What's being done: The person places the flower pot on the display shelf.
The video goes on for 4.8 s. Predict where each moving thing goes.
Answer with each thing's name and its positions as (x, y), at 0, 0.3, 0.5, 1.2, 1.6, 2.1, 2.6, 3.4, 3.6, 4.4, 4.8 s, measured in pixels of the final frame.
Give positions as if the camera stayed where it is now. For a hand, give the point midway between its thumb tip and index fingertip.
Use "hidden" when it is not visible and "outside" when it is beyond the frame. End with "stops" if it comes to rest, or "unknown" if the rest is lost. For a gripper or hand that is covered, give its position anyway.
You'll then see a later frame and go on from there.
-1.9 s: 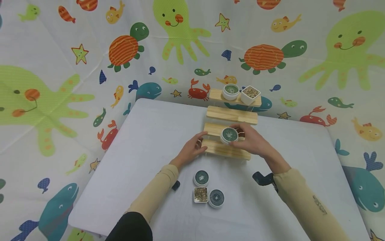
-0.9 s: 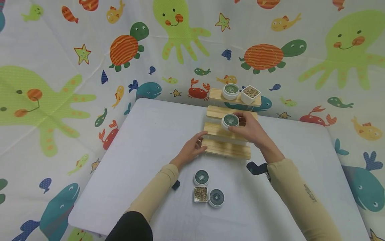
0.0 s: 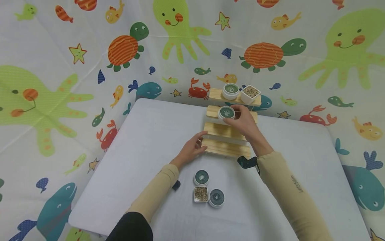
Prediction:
right hand: (225, 113) (222, 111) (222, 110) (222, 109) (222, 109) (227, 116) (226, 123) (226, 145) (225, 148) (218, 170) (215, 183)

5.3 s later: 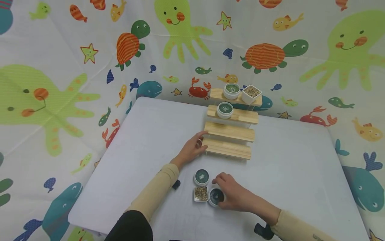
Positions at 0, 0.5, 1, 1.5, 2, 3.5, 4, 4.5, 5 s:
round white pot with dark succulent: (217, 197) (216, 197) (216, 197) (216, 197) (220, 189) (236, 154) (242, 143) (245, 137) (247, 128)
right hand: (212, 195) (211, 199) (211, 199) (212, 199) (215, 191) (232, 155) (239, 144) (242, 136) (244, 127)

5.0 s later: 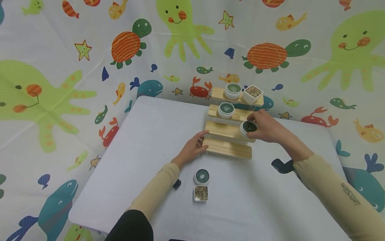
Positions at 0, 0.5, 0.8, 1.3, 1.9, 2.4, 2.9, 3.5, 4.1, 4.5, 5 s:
round white pot with dark succulent: (248, 129) (249, 122) (249, 120) (250, 117) stops
right hand: (246, 127) (247, 121) (247, 119) (247, 116) (248, 115) (248, 113) (248, 113) (249, 115) (240, 121) (232, 131) (225, 142)

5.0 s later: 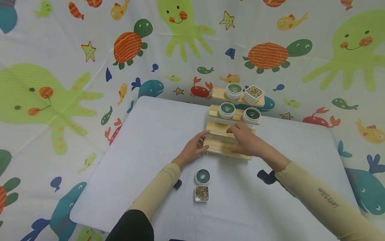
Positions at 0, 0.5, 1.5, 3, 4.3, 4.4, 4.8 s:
right hand: (226, 141) (219, 146) (209, 158) (202, 170) (200, 176) stops

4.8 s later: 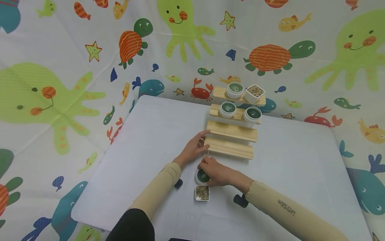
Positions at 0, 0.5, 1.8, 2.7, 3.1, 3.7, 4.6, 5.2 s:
round white pot with pale-centered succulent: (203, 176) (203, 176) (201, 177) (209, 170) (213, 165) (216, 157) (223, 143) (225, 139)
right hand: (200, 177) (200, 178) (198, 178) (206, 170) (210, 165) (214, 158) (221, 144) (222, 138)

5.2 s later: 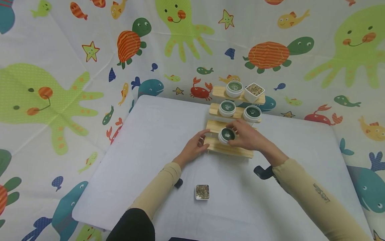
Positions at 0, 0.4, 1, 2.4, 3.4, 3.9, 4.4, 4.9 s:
round white pot with pale-centered succulent: (227, 136) (227, 133) (226, 130) stops
right hand: (224, 135) (224, 133) (223, 130) (223, 127) (224, 128) (225, 130) (221, 138) (217, 148)

